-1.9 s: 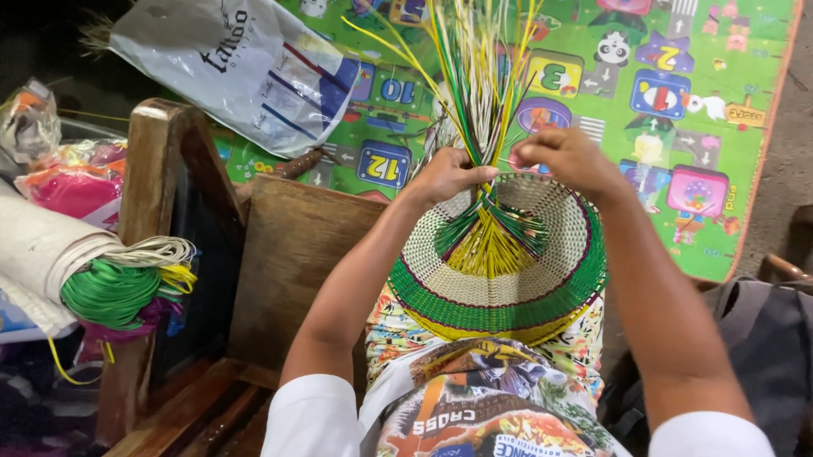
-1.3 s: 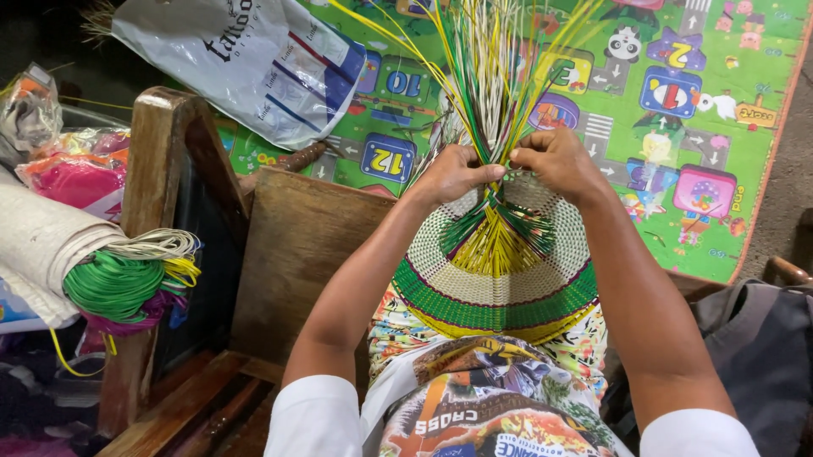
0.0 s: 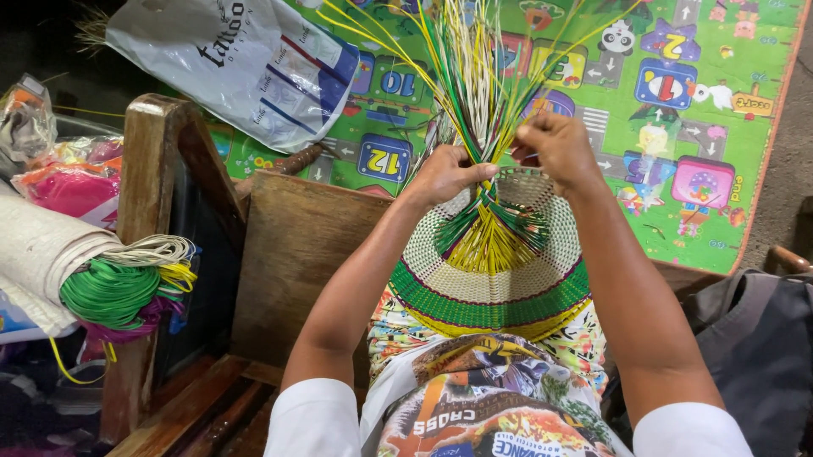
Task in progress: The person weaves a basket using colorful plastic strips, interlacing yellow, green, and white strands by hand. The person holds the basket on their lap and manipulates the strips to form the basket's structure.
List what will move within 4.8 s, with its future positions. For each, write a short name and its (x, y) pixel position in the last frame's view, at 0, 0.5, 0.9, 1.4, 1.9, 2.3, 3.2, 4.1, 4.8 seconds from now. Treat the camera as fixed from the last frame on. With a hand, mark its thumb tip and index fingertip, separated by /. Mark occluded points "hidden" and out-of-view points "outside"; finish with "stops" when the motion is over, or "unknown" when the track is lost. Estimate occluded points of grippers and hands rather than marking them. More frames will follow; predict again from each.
round woven green, white and yellow basket with loose strip ends: (490, 236) (493, 239) (495, 244) (491, 244) (493, 245) (490, 246) (540, 324) (444, 209) (461, 237)
left hand: (491, 172)/(486, 171) (502, 175)/(467, 185) (503, 183)/(460, 191) (490, 183)/(483, 183) (492, 183)/(487, 180) (489, 183)/(451, 192) (565, 308)/(549, 287) (405, 167)/(397, 169) (448, 181)/(433, 185)
right hand: (518, 130)/(522, 131) (673, 72)/(682, 66) (786, 72)/(777, 77) (523, 129)/(526, 147) (526, 138)/(529, 139) (654, 81)/(664, 78) (571, 38)/(561, 47) (561, 136)/(570, 123) (462, 181)/(472, 164)

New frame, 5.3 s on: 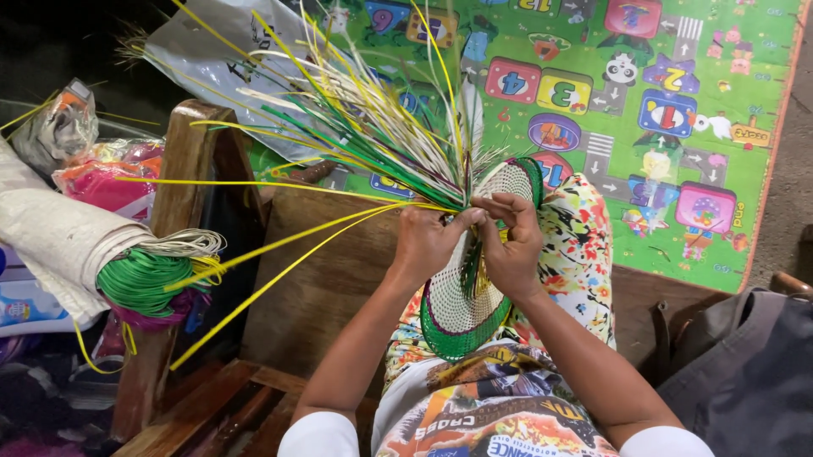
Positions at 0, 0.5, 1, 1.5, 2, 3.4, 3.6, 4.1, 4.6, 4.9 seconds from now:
round woven green, white and yellow basket with loose strip ends: (475, 259) (472, 262) (474, 261) (466, 257) (473, 259) (492, 272) (492, 268) (494, 261) (513, 262) (515, 265)
left hand: (476, 217)/(460, 218) (449, 254)/(443, 263) (481, 264)/(470, 268) (465, 210)/(457, 194) (448, 221)/(452, 218) (500, 231)/(491, 234) (487, 233)/(494, 226) (469, 222)/(477, 212) (487, 298)/(486, 295) (504, 240)/(489, 227)
right hand: (482, 212)/(493, 199) (462, 219)/(462, 217) (466, 218)/(466, 223) (458, 214)/(460, 216) (475, 175)/(484, 181) (513, 247)/(507, 251) (514, 273)/(509, 278) (480, 145)/(489, 142) (493, 265)/(491, 253) (472, 312)/(461, 311)

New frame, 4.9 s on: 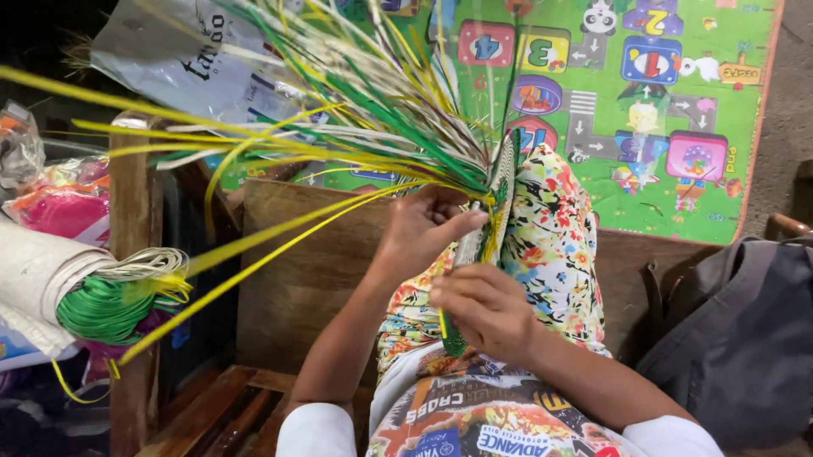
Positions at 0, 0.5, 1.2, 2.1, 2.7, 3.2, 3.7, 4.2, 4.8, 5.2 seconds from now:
round woven green, white and yellow basket with loose strip ends: (488, 241) (479, 242) (481, 243) (440, 234) (434, 227) (438, 228) (437, 224) (439, 221) (441, 222) (447, 219)
left hand: (475, 215)/(460, 203) (456, 170)/(459, 173) (433, 136)/(450, 148) (402, 195)/(394, 200) (407, 187)/(403, 174) (410, 206)/(395, 186) (411, 221)/(404, 199) (402, 220)/(397, 197) (411, 215)/(398, 201) (414, 218)/(400, 210)
right hand: (446, 296)/(435, 296) (507, 178)/(507, 173) (502, 180)/(495, 175) (412, 212)/(420, 193) (418, 176)/(421, 180) (422, 159)/(436, 157) (394, 190)/(393, 186) (411, 175)/(411, 167) (435, 185)/(438, 172) (433, 234)/(429, 227)

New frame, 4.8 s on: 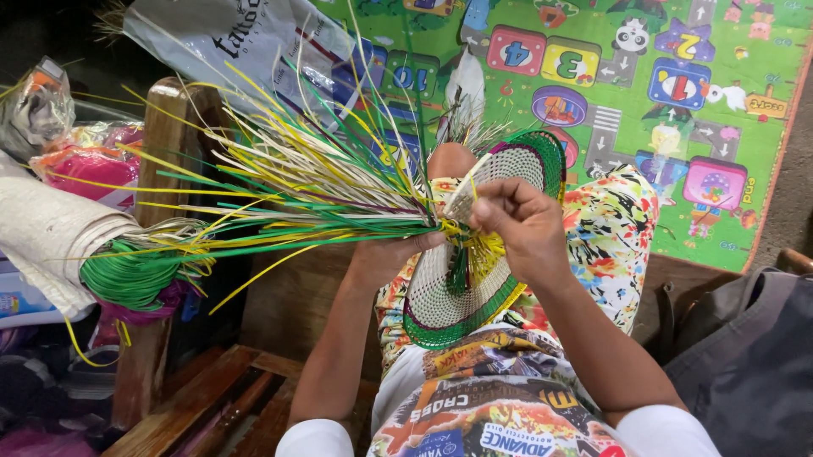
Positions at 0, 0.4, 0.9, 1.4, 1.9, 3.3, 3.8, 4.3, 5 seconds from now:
round woven green, white and yellow basket with loose strip ends: (475, 246) (479, 242) (482, 244) (491, 248) (516, 251) (542, 251) (541, 252) (533, 249) (532, 257)
left hand: (444, 235)/(432, 219) (445, 238)/(432, 228) (457, 245)/(448, 226) (479, 227)/(463, 210) (515, 194)/(519, 130) (558, 195)/(549, 155) (592, 182)/(564, 150) (582, 188)/(551, 167) (580, 199)/(559, 162)
right hand: (475, 209)/(479, 196) (463, 257)/(459, 248) (460, 234)/(456, 223) (482, 179)/(481, 187) (535, 182)/(538, 174) (626, 163)/(600, 171) (588, 166)/(586, 173) (625, 164)/(644, 160) (563, 196)/(566, 188)

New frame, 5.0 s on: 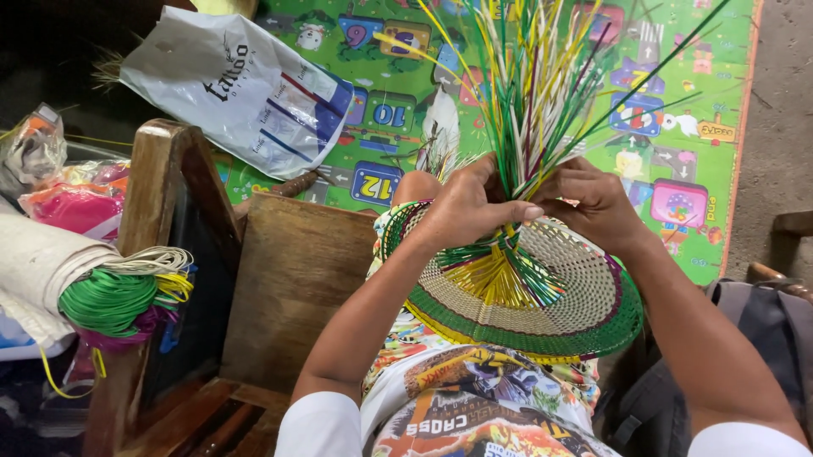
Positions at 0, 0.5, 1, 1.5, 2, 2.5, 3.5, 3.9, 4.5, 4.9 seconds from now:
round woven green, white and yellow basket with loose strip ends: (506, 267) (505, 266) (508, 270) (506, 268) (501, 269) (498, 264) (509, 233) (560, 278) (588, 288) (573, 294)
left hand: (542, 211)/(523, 179) (541, 210)/(517, 183) (545, 216)/(529, 182) (537, 210)/(515, 184) (538, 207)/(506, 189) (536, 205)/(504, 186) (509, 167)/(491, 164) (491, 180)/(488, 184) (306, 140)/(300, 141) (483, 267)/(486, 272)
right hand: (530, 211)/(532, 203) (561, 170)/(565, 171) (539, 205)/(539, 213) (542, 199)/(540, 202) (638, 100)/(633, 105) (518, 194)/(516, 194) (543, 143)/(562, 131) (481, 260)/(505, 204) (517, 254)/(531, 240) (501, 232)/(522, 249)

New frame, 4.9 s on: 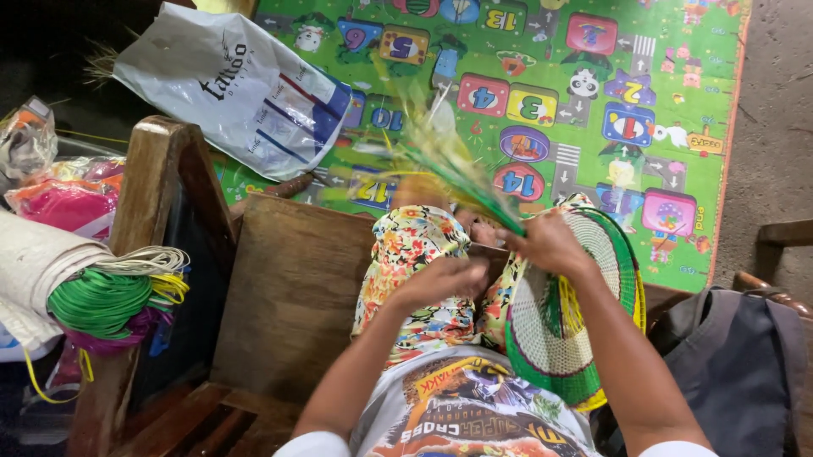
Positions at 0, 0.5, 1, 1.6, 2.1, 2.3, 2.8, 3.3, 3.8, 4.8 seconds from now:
round woven green, white and yellow basket with loose strip ends: (569, 302) (578, 302) (583, 335) (580, 346) (584, 351) (608, 353) (657, 356) (584, 364) (582, 377) (623, 312)
left hand: (482, 273)/(484, 279) (477, 242)/(475, 238) (387, 179)/(379, 173) (508, 244)/(512, 243) (473, 222)/(475, 220) (426, 198)/(426, 195) (352, 169)/(318, 160) (521, 253)/(523, 256) (508, 219)/(505, 221) (523, 248)/(507, 254)
right hand: (499, 239)/(519, 257) (492, 271)/(502, 243) (482, 278)/(490, 262) (510, 243)/(520, 271) (493, 283)/(527, 286) (512, 279)/(540, 288) (624, 244)/(608, 282) (522, 250)/(529, 294) (502, 279)/(521, 311) (559, 225)/(573, 202)

